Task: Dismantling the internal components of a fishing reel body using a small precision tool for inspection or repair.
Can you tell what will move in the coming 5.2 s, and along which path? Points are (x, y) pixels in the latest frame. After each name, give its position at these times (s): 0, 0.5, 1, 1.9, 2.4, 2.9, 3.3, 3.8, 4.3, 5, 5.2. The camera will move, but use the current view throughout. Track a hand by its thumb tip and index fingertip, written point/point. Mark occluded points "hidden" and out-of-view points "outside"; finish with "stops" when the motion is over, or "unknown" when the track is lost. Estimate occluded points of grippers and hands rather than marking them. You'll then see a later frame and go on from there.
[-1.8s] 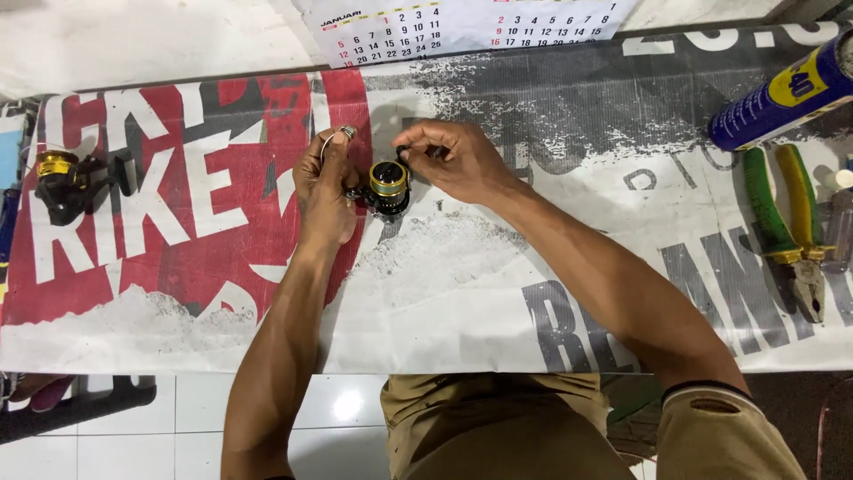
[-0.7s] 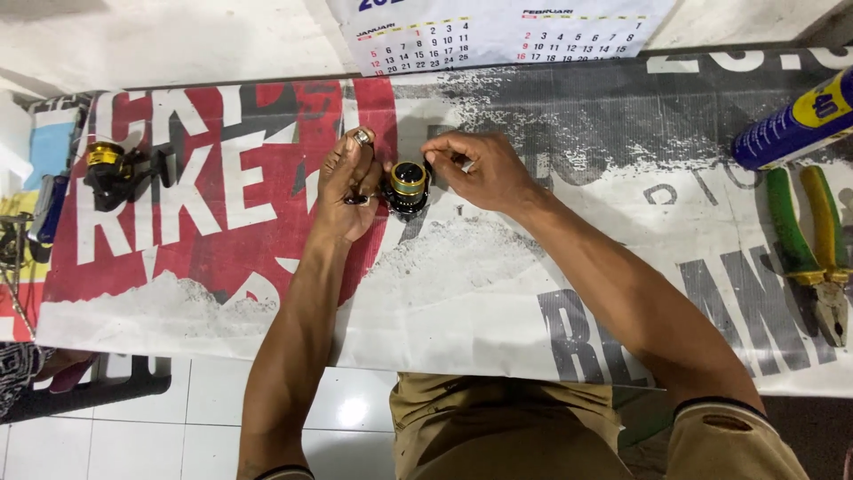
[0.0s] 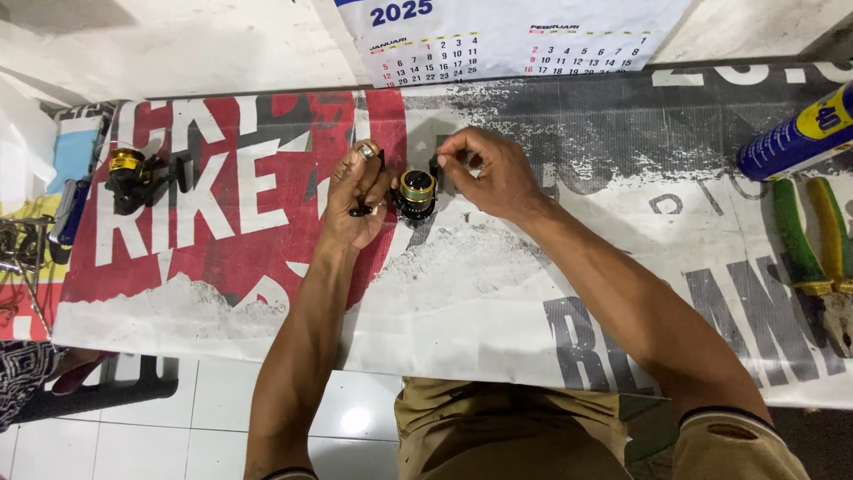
silver bail wire with roller and black end piece: (357, 161) (360, 148) (360, 145) (361, 145) (362, 151) (390, 179) (396, 179) stops
left hand: (361, 156)/(376, 148) (356, 145)/(372, 138) (356, 141)/(373, 130) (362, 143)/(377, 133) (368, 152)/(378, 148) (416, 185)/(407, 170) (404, 177)/(415, 164) (403, 190)/(406, 175) (413, 177)/(412, 167) stops
right hand: (444, 159)/(442, 151) (441, 165)/(435, 155) (446, 167)/(435, 156) (437, 170)/(434, 171) (449, 158)/(443, 141) (430, 192)/(423, 179) (432, 179)/(433, 163) (434, 179)/(430, 165) (433, 180)/(430, 167) (434, 174)/(428, 158) (431, 176)/(428, 160)

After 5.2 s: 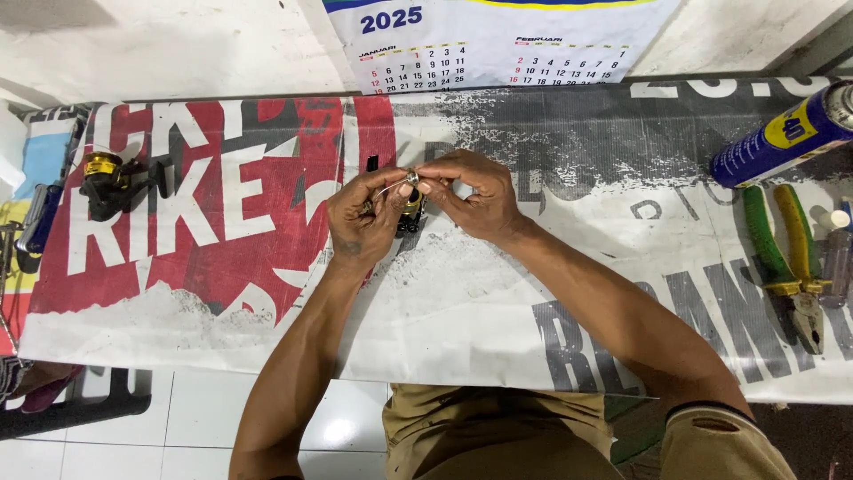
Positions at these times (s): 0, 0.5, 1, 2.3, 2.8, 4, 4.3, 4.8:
left hand: (407, 179)/(406, 167) (405, 180)/(405, 170) (404, 184)/(405, 171) (407, 189)/(404, 183) (405, 194)/(403, 185) (397, 193)/(405, 195) (404, 189)/(407, 180) (403, 184)/(407, 183)

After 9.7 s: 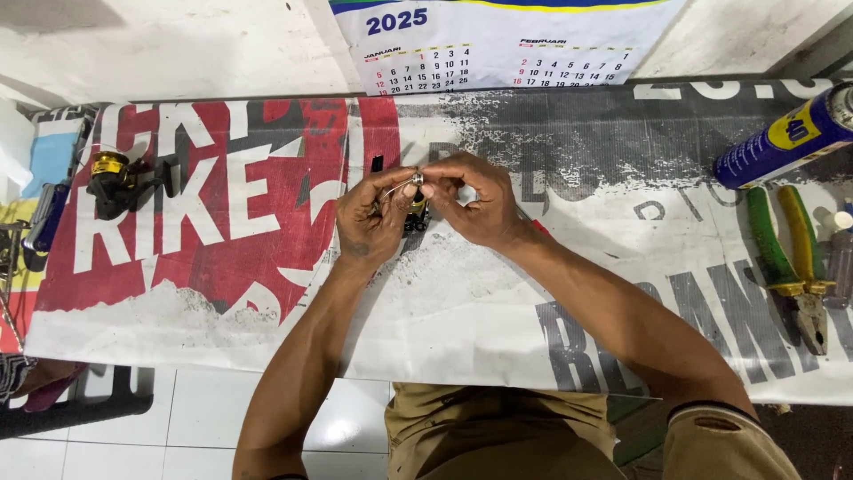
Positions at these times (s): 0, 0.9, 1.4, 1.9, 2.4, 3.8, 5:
silver bail wire with roller and black end piece: (397, 185) (396, 186) (396, 185) (397, 185) (397, 185) (398, 188) (337, 156)
left hand: (413, 184)/(413, 177) (410, 186)/(411, 172) (406, 185)/(408, 171) (408, 187)/(411, 174) (410, 184)/(411, 176) (411, 191)/(414, 173) (350, 155)/(362, 140)
right hand: (428, 186)/(423, 169) (427, 190)/(425, 166) (428, 187)/(432, 159) (427, 186)/(424, 169) (427, 181)/(422, 168) (430, 180)/(424, 177) (442, 207)/(429, 193)

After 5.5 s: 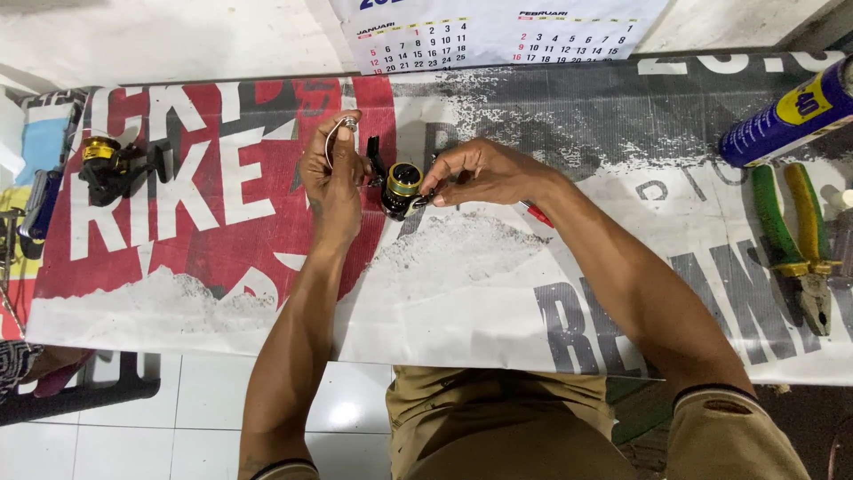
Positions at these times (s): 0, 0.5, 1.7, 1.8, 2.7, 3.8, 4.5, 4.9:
silver bail wire with roller and black end piece: (331, 136) (346, 141) (337, 166) (335, 166) (375, 166) (401, 148) (406, 143) (399, 145)
left hand: (344, 132)/(357, 117) (364, 135)/(380, 126) (341, 168)/(346, 147) (341, 169)/(347, 152) (345, 142)/(350, 128) (379, 154)/(374, 140) (396, 164)/(396, 156) (387, 165)/(386, 160)
right hand: (435, 202)/(426, 191) (413, 204)/(421, 191) (398, 208)/(388, 168) (398, 201)/(385, 172) (408, 163)/(408, 147) (441, 133)/(427, 107) (431, 150)/(422, 126) (425, 154)/(415, 127)

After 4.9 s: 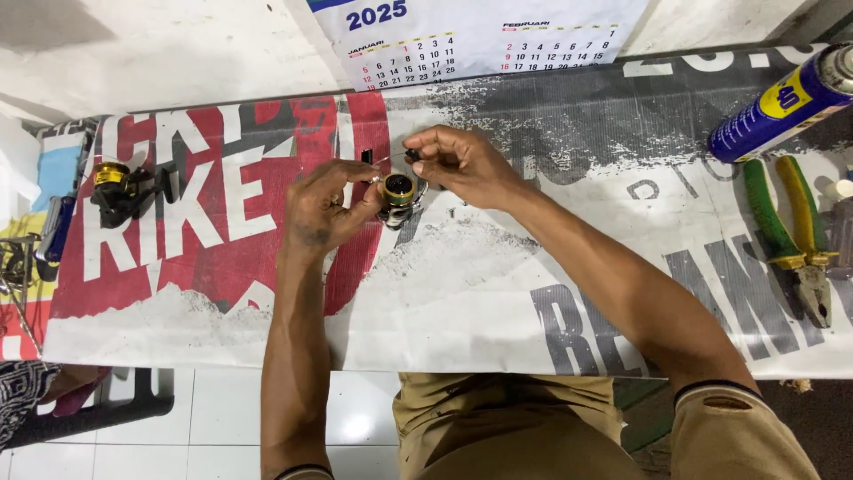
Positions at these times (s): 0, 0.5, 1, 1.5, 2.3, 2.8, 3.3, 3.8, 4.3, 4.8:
silver bail wire with roller and black end piece: (389, 159) (377, 164) (371, 169) (374, 165) (386, 158) stops
left hand: (378, 178)/(377, 173) (360, 175)/(359, 168) (357, 172)/(356, 162) (351, 164)/(347, 157) (353, 161)/(356, 142) (355, 156)/(354, 135) (352, 152)/(357, 132) (354, 152)/(358, 129) (366, 160)/(376, 141) (373, 159)/(381, 138)
right hand: (416, 165)/(406, 140) (423, 180)/(397, 142) (401, 221)/(393, 157) (405, 206)/(397, 153) (426, 156)/(413, 122) (413, 169)/(417, 110) (416, 164)/(414, 124) (416, 162)/(411, 148) (417, 163)/(407, 150) (417, 159)/(409, 143)

